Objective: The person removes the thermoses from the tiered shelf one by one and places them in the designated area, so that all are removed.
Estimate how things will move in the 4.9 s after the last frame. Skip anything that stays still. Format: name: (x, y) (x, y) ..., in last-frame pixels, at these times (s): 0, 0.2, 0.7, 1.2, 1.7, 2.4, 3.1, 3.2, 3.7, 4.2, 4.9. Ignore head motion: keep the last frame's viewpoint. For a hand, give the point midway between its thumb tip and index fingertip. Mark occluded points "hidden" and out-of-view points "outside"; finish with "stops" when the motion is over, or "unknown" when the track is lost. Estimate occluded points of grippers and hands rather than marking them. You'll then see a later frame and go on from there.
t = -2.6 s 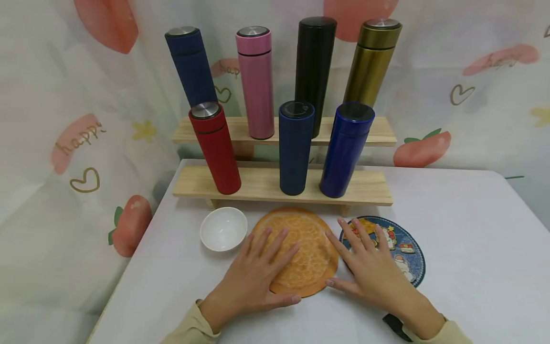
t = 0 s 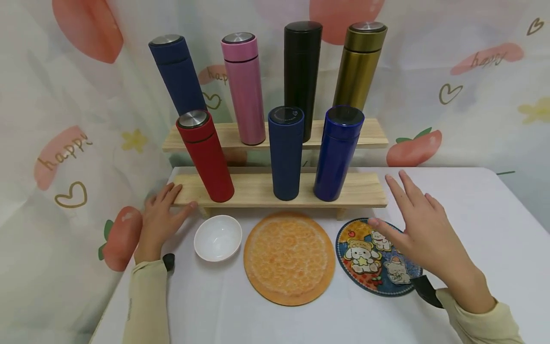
glossy royal blue thermos: (338, 154) (338, 154) (338, 154) (338, 154) (337, 155) (353, 153) (426, 135) (433, 135) (434, 144) (415, 156) (411, 159)
right hand: (387, 197) (386, 180) (369, 147) (350, 147) (344, 152) (361, 150) (426, 136) (434, 136) (438, 142) (421, 152) (418, 155)

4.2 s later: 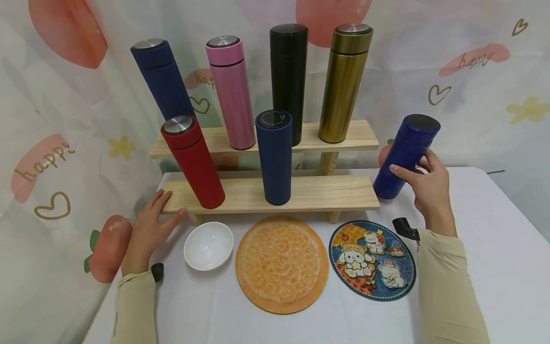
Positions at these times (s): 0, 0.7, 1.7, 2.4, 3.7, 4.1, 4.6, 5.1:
glossy royal blue thermos: (406, 158) (402, 161) (394, 149) stops
right hand: (412, 153) (409, 156) (398, 150) (426, 135) (322, 145) (297, 156) (288, 163) (294, 163)

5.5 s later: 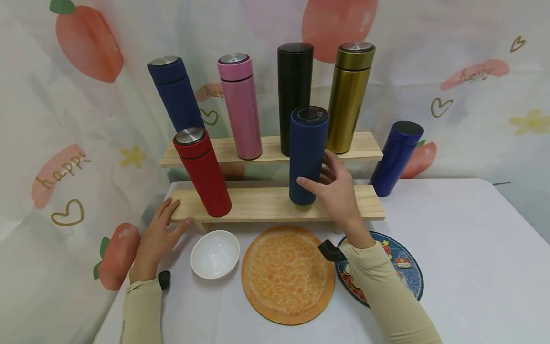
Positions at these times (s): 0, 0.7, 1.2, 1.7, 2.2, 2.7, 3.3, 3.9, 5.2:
matte navy thermos with black top: (306, 157) (364, 137) (398, 134) (430, 145) (457, 152) (443, 156) (431, 160) stops
right hand: (318, 162) (370, 146) (402, 142) (434, 152) (456, 158) (447, 160) (437, 163) (434, 163) (445, 129)

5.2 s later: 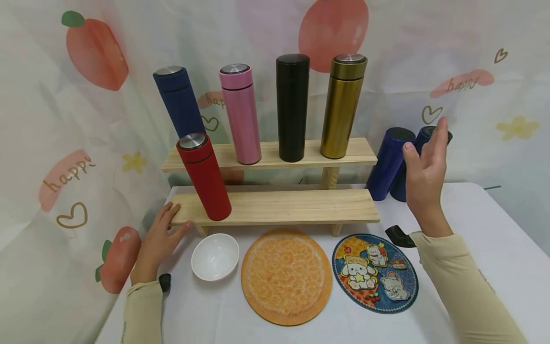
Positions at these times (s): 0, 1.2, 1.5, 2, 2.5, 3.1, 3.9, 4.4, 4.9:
red thermos: (205, 178) (205, 178) (205, 178) (205, 178) (205, 178) (205, 178) (220, 182) (245, 181) (275, 178)
right hand: (434, 134) (321, 149) (288, 156) (249, 164) (224, 167) (212, 167) (230, 173) (254, 172) (285, 169)

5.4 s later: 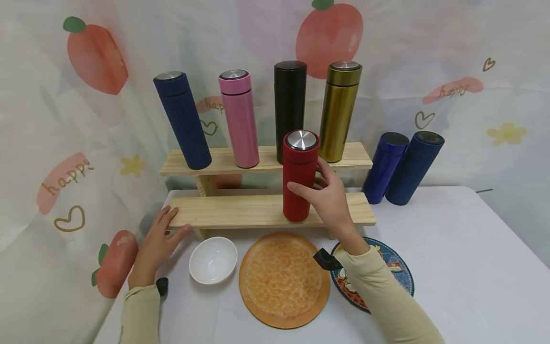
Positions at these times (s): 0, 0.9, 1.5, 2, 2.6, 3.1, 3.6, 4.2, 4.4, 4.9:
red thermos: (299, 177) (362, 164) (403, 161) (437, 161) (467, 158) (477, 155) (463, 162) (451, 165) stops
right hand: (310, 167) (372, 153) (411, 151) (442, 151) (470, 148) (478, 145) (464, 153) (457, 158) (459, 160) (465, 165)

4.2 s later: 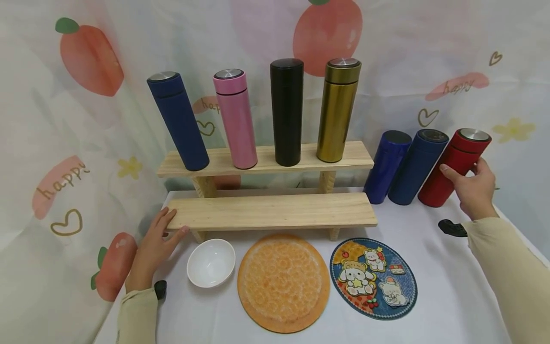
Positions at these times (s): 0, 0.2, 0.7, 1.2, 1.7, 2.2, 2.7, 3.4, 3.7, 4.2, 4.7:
right hand: (461, 157) (463, 158) (470, 163) (498, 149) (492, 133) (465, 121) (412, 110) (358, 111) (347, 113) stops

